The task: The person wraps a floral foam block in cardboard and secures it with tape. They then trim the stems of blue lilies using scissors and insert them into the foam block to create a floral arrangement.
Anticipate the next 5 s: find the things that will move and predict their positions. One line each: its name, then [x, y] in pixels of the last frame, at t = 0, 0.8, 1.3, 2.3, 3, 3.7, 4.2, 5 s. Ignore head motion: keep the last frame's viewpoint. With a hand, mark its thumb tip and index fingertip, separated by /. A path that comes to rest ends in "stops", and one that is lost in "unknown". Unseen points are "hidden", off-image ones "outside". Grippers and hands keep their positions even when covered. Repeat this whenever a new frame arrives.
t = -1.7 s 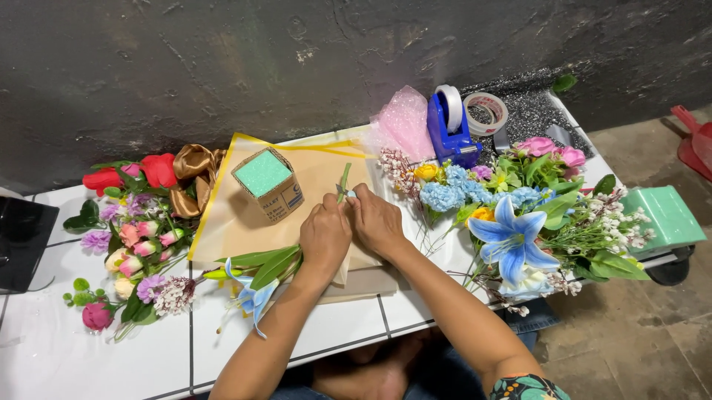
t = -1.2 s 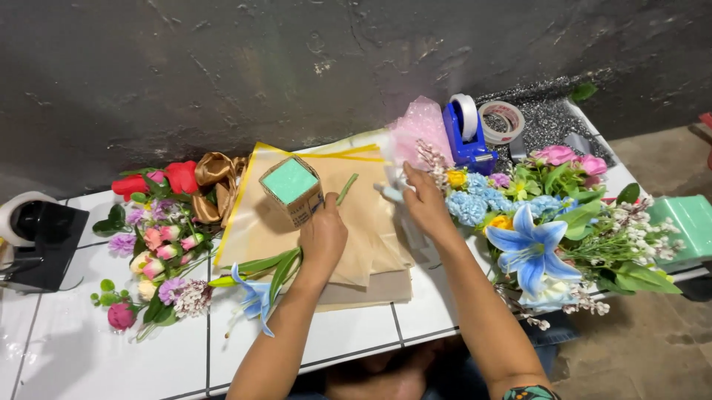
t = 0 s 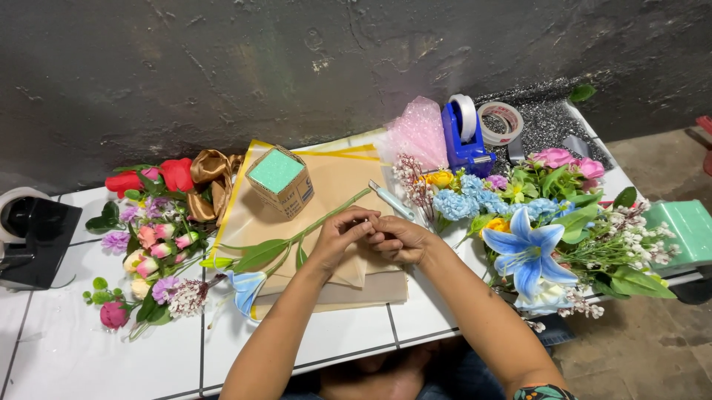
long-stemmed blue lily with bud and leaves: [278, 247] [278, 247] [278, 247] [270, 251] [278, 265] [284, 270] [292, 271] [277, 268]
light blue utility knife: [392, 200] [392, 200] [392, 200] [384, 193] [392, 186] [369, 202] [370, 200] [389, 185]
left hand: [372, 222]/[378, 212] [369, 221]/[372, 221] [371, 225]/[376, 221] [336, 210]/[332, 217] [345, 216]/[340, 223] [345, 214]/[340, 218] [355, 219]/[349, 224] [335, 216]/[336, 214]
right hand: [370, 216]/[372, 231] [367, 223]/[369, 235] [368, 225]/[369, 235] [389, 204]/[391, 190] [393, 193]/[401, 197] [371, 207]/[381, 209] [372, 204]/[383, 208] [392, 190]/[396, 197]

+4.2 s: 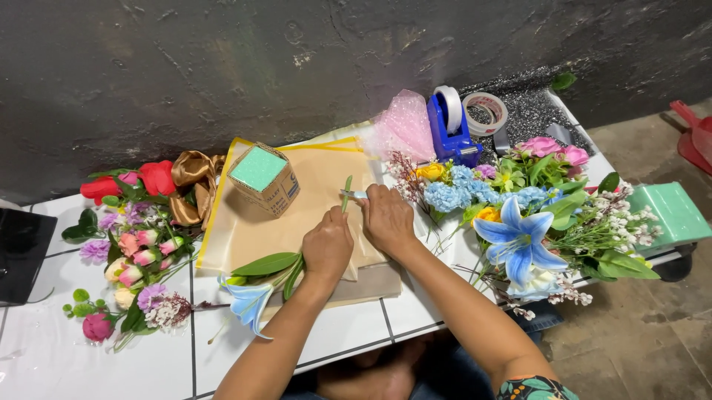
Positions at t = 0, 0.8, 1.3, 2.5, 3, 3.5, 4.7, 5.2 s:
long-stemmed blue lily with bud and leaves: [283, 270] [267, 268] [265, 264] [266, 262] [265, 260] [263, 258] [258, 256] [260, 253]
light blue utility knife: [358, 194] [377, 178] [352, 199] [350, 202] [375, 189] [352, 201] hidden hidden
left hand: [344, 214]/[339, 219] [324, 211]/[325, 210] [333, 206]/[330, 199] [336, 206]/[329, 207] [337, 210]/[333, 214] [335, 211]/[335, 213] [325, 203]/[322, 201] [327, 206]/[330, 200]
right hand: [361, 199]/[372, 202] [380, 183]/[384, 190] [353, 207]/[362, 202] [353, 208]/[364, 212] [376, 194]/[382, 198] [355, 207]/[364, 210] [359, 195]/[365, 190] [375, 188]/[369, 199]

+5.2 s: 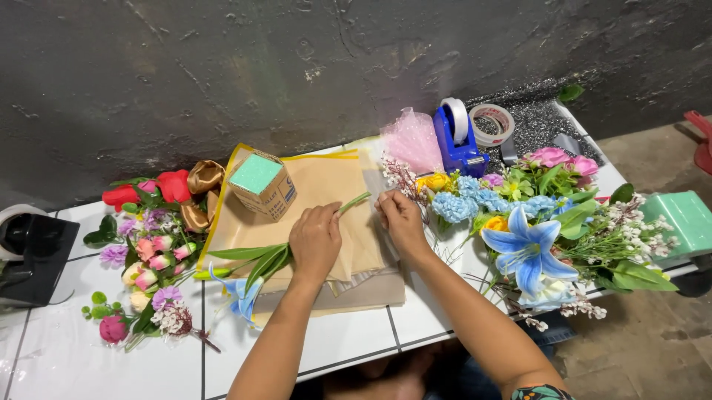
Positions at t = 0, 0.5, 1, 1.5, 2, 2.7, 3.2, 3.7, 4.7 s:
long-stemmed blue lily with bud and leaves: [270, 259] [269, 262] [268, 261] [332, 112] [360, 108] [340, 134] [379, 161] [355, 134] [431, 173]
left hand: [336, 214]/[339, 208] [320, 211]/[328, 200] [387, 264]/[377, 270] [357, 216]/[360, 206] [364, 221]/[349, 196] [353, 223]/[359, 212] [352, 220]/[351, 200] [352, 216]/[355, 203] [358, 220]/[366, 214]
right hand: [383, 196]/[378, 207] [393, 194]/[387, 203] [342, 221]/[339, 207] [370, 186]/[366, 184] [367, 185]/[364, 184] [355, 198]/[354, 190] [357, 193]/[366, 175] [387, 209]/[387, 205] [439, 252]/[443, 234]

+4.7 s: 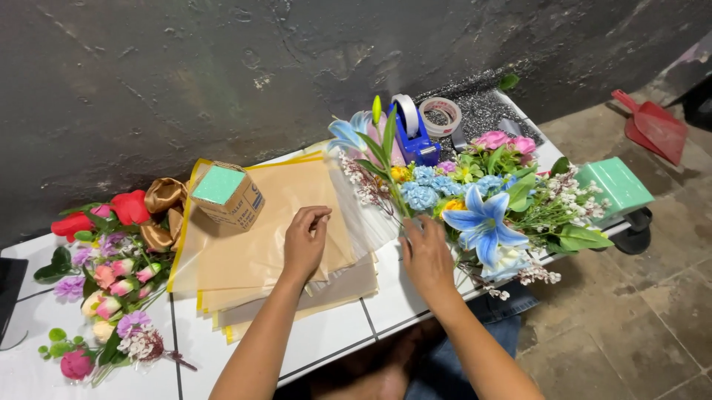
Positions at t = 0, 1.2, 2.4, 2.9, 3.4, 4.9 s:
short-stemmed blue lily: [485, 222] [530, 172] [363, 160] [356, 160] [344, 199] [347, 187]
green foam block wrapped in cardboard: [226, 194] [226, 194] [314, 208] [312, 206] [303, 203] [303, 203]
left hand: [323, 218]/[331, 212] [301, 207]/[295, 194] [320, 225]/[311, 213] [328, 226]/[333, 225] [344, 232]/[346, 228] [329, 225]/[326, 234]
right hand: [403, 239]/[405, 222] [501, 197]/[501, 189] [339, 182]/[341, 181] [351, 184]/[348, 188] [338, 219]/[341, 221] [336, 205]/[344, 218]

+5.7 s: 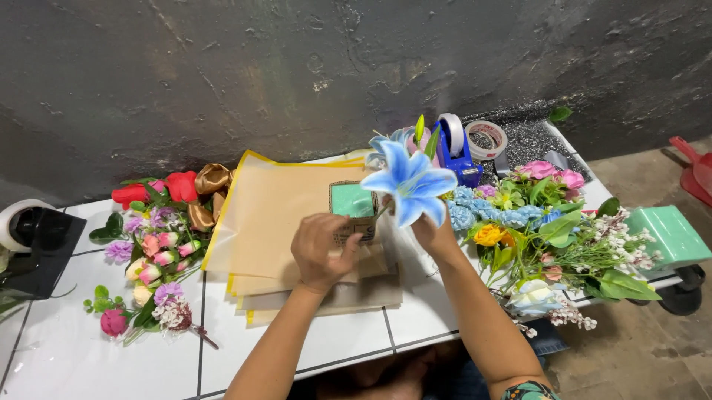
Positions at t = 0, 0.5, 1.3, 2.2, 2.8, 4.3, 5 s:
short-stemmed blue lily: [406, 187] [369, 173] [369, 176] [360, 198] [359, 201] [399, 141] [538, 197]
left hand: [361, 234]/[349, 220] [370, 231]/[337, 196] [374, 235]/[344, 204] [367, 229]/[347, 199] [365, 219]/[353, 209] [371, 233]/[349, 209] [368, 228]/[342, 208]
right hand: [388, 213]/[389, 207] [371, 200]/[371, 175] [369, 192]/[371, 201] [375, 207]/[368, 201] [360, 220]/[366, 211] [388, 175]/[393, 171] [535, 229]/[548, 227]

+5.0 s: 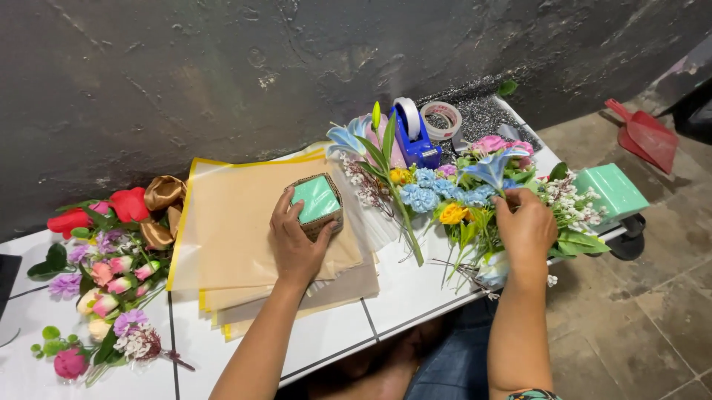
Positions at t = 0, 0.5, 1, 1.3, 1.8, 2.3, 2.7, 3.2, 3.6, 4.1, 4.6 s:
long-stemmed blue lily with bud and leaves: [384, 167] [384, 167] [384, 167] [384, 167] [363, 147] [167, 216] [55, 260] outside outside stops
short-stemmed blue lily: [494, 170] [486, 176] [440, 164] [388, 181] [416, 171] [267, 213] [152, 260] [110, 253] [108, 265] [86, 315] [86, 315]
left hand: [335, 223]/[304, 206] [333, 221]/[302, 203] [333, 220]/[301, 199] [332, 220]/[301, 194] [330, 220]/[292, 190] stops
right hand: [495, 201]/[507, 198] [489, 204]/[503, 196] [442, 190]/[449, 185] [403, 204]/[406, 201] [415, 195]/[420, 195] [258, 253]/[269, 254] [134, 300]/[148, 301] [122, 279]/[149, 252] [147, 278]/[154, 265] [235, 227]/[233, 237] [308, 249]/[302, 264]

